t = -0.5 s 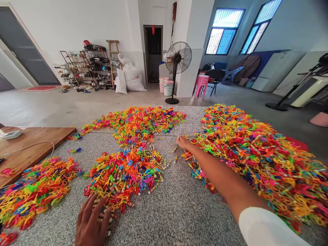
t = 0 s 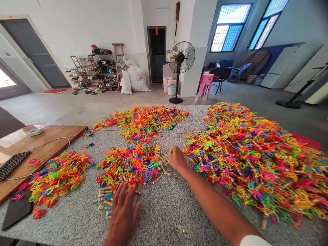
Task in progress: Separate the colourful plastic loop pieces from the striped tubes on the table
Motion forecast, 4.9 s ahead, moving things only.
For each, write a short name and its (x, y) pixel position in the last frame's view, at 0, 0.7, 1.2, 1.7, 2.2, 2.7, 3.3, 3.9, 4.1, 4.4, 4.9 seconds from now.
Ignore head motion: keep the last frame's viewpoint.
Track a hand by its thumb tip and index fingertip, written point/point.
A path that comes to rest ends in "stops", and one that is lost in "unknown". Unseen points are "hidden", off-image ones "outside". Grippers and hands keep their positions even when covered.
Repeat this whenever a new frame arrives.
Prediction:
yellow striped tube: (171, 150) (178, 172) (167, 191) (166, 200) (168, 187) (173, 190) (165, 201) (166, 209) (167, 210) (166, 208) (197, 166)
green and blue loop piece: hidden hidden hidden hidden (158, 188) (153, 194) (160, 206) (160, 213) (161, 213) (161, 212) (195, 159)
left hand: (138, 200)/(136, 186) (141, 183)/(141, 176) (147, 170)/(147, 168) (140, 169)/(145, 163) (156, 197)/(156, 184) (153, 199)/(151, 181) (159, 208)/(158, 180) (160, 215)/(162, 183) (161, 216)/(164, 185) (161, 214)/(162, 184) (140, 209)/(140, 205)
right hand: (170, 155)/(169, 154) (175, 175)/(175, 173) (170, 196)/(169, 194) (169, 208)/(168, 207) (169, 189)/(168, 184) (172, 194)/(169, 193) (167, 203)/(167, 198) (169, 210)/(167, 205) (169, 210)/(168, 206) (169, 210)/(168, 207) (193, 169)/(192, 167)

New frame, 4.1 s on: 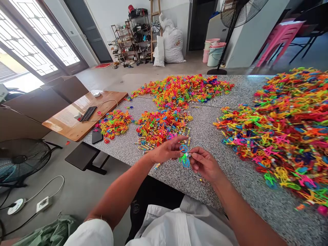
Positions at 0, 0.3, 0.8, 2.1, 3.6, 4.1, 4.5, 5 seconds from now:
yellow striped tube: (190, 155) (189, 154) (229, 133) (211, 138) stops
green and blue loop piece: (184, 156) (184, 156) (228, 127) (212, 133) stops
multicoloured striped tube: (158, 165) (158, 165) (158, 165) (158, 165) (158, 165) (174, 157) (188, 150) (183, 143)
pink and dark blue loop piece: hidden hidden hidden hidden hidden hidden (157, 131) (176, 144)
left hand: (185, 156)/(190, 139) (184, 156)/(188, 139) (166, 154)/(166, 152) (180, 142)/(177, 140) (152, 143)/(153, 143) (164, 140)/(170, 136) (164, 131)/(160, 130) (176, 137)/(172, 140)
right hand: (192, 154)/(191, 154) (192, 155)/(191, 155) (223, 135)/(221, 135) (184, 147)/(184, 145) (223, 133)/(219, 134) (169, 173)/(167, 173) (186, 150)/(184, 151) (185, 145)/(186, 145)

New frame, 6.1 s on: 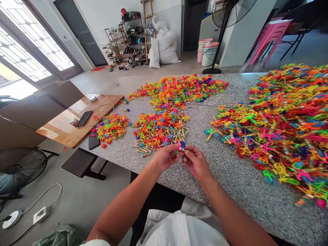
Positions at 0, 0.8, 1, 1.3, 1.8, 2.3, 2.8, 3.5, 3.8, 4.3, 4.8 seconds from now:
multicoloured striped tube: (182, 152) (190, 151) (190, 152) (203, 143) hidden hidden hidden hidden hidden hidden hidden
pink and dark blue loop piece: (181, 146) (186, 144) (186, 144) (196, 139) hidden hidden hidden hidden hidden hidden hidden
striped tube: hidden hidden hidden hidden hidden hidden (180, 156) (180, 156) (190, 154) (185, 149) (184, 150)
pink and light blue loop piece: hidden hidden hidden hidden hidden hidden hidden hidden (161, 139) (178, 144) (179, 145)
left hand: (178, 145)/(180, 148) (183, 144)/(183, 147) (186, 144)/(184, 148) (178, 139)/(176, 136) (171, 131)/(174, 129) (164, 130)/(164, 127) (162, 148)/(165, 146) (167, 145)/(165, 137) (165, 139)/(165, 137) (174, 144)/(177, 142) (176, 146)/(177, 146)
right hand: (186, 151)/(186, 149) (188, 152)/(188, 149) (190, 153)/(190, 150) (204, 142)/(205, 141) (180, 136)/(180, 137) (178, 141)/(180, 144) (185, 158)/(186, 160) (185, 161)/(185, 162) (186, 154)/(188, 154) (183, 149)/(185, 148) (186, 151)/(187, 149)

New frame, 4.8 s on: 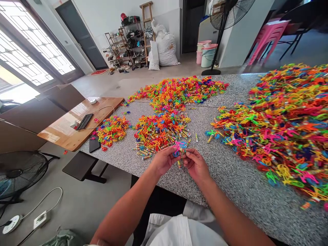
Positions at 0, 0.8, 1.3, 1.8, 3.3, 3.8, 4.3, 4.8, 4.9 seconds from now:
striped tube: (184, 152) (192, 152) hidden hidden hidden hidden hidden hidden hidden
striped tube: hidden hidden hidden hidden (187, 148) (180, 152) (182, 147) (188, 149) (187, 149)
orange and blue loop piece: hidden hidden hidden hidden hidden (154, 129) (168, 143) (174, 146) (174, 146)
left hand: (176, 149)/(177, 148) (182, 147)/(182, 148) (177, 132)/(180, 128) (176, 126)/(176, 130) (161, 127)/(163, 124) (156, 129)/(155, 128) (173, 144)/(169, 145) (178, 149)/(174, 151) (178, 149)/(174, 151)
right hand: (187, 153)/(188, 152) (196, 150)/(198, 149) (197, 136)/(198, 136) (194, 137)/(195, 139) (189, 147)/(187, 144) (184, 155)/(183, 154) (182, 149)/(182, 147) (187, 149)/(186, 148) (187, 150)/(186, 150)

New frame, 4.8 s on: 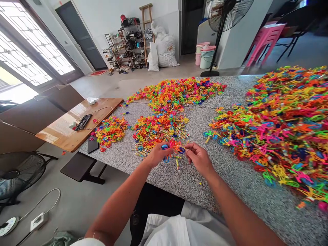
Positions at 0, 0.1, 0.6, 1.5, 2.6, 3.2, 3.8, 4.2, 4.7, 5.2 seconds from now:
striped tube: (186, 150) (185, 150) (188, 152) (186, 157) (175, 155) (179, 155) (181, 156) (229, 136) hidden hidden
orange and blue loop piece: (172, 146) (172, 146) (173, 149) (175, 153) (171, 148) (175, 149) (178, 149) (231, 126) hidden hidden
left hand: (175, 150)/(172, 152) (175, 150)/(172, 152) (179, 154)/(175, 157) (179, 158)/(173, 162) (166, 146)/(164, 144) (174, 147)/(168, 149) (175, 151)/(172, 153) (169, 141)/(169, 139) (174, 147)/(176, 145) (176, 143)/(173, 145)
right hand: (184, 149)/(183, 149) (184, 151)/(184, 151) (190, 152)/(189, 152) (187, 157)/(186, 159) (177, 155)/(179, 155) (181, 154)/(183, 154) (183, 157)/(185, 156) (229, 134)/(227, 134) (189, 147)/(185, 144) (185, 149)/(185, 148)

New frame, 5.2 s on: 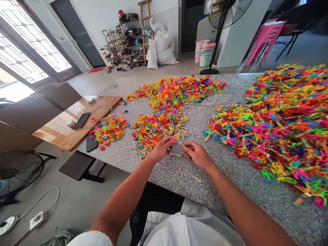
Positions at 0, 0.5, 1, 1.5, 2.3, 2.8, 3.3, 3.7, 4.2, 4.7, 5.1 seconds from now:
striped tube: (182, 145) (184, 148) (185, 150) (209, 138) hidden hidden hidden hidden hidden hidden hidden
orange loop piece: (173, 140) (178, 146) (179, 148) (203, 133) hidden hidden hidden hidden hidden hidden hidden
striped tube: hidden hidden hidden hidden (145, 166) (144, 189) (162, 161) (168, 157) (173, 148) (179, 150) (181, 147)
left hand: (176, 141)/(173, 144) (178, 145)/(177, 147) (181, 147)/(177, 150) (165, 139)/(166, 138) (151, 137)/(153, 133) (158, 147)/(159, 141) (155, 141)/(156, 136) (156, 142)/(158, 138) (172, 150)/(174, 148) (174, 149)/(173, 142) (175, 149)/(173, 148)
right hand: (185, 148)/(184, 146) (186, 150)/(184, 147) (187, 152)/(186, 149) (215, 137)/(213, 135) (181, 156)/(181, 157) (150, 186)/(147, 184) (165, 164)/(163, 163) (169, 160)/(168, 160) (175, 149)/(175, 148) (181, 151)/(180, 151) (181, 151)/(182, 151)

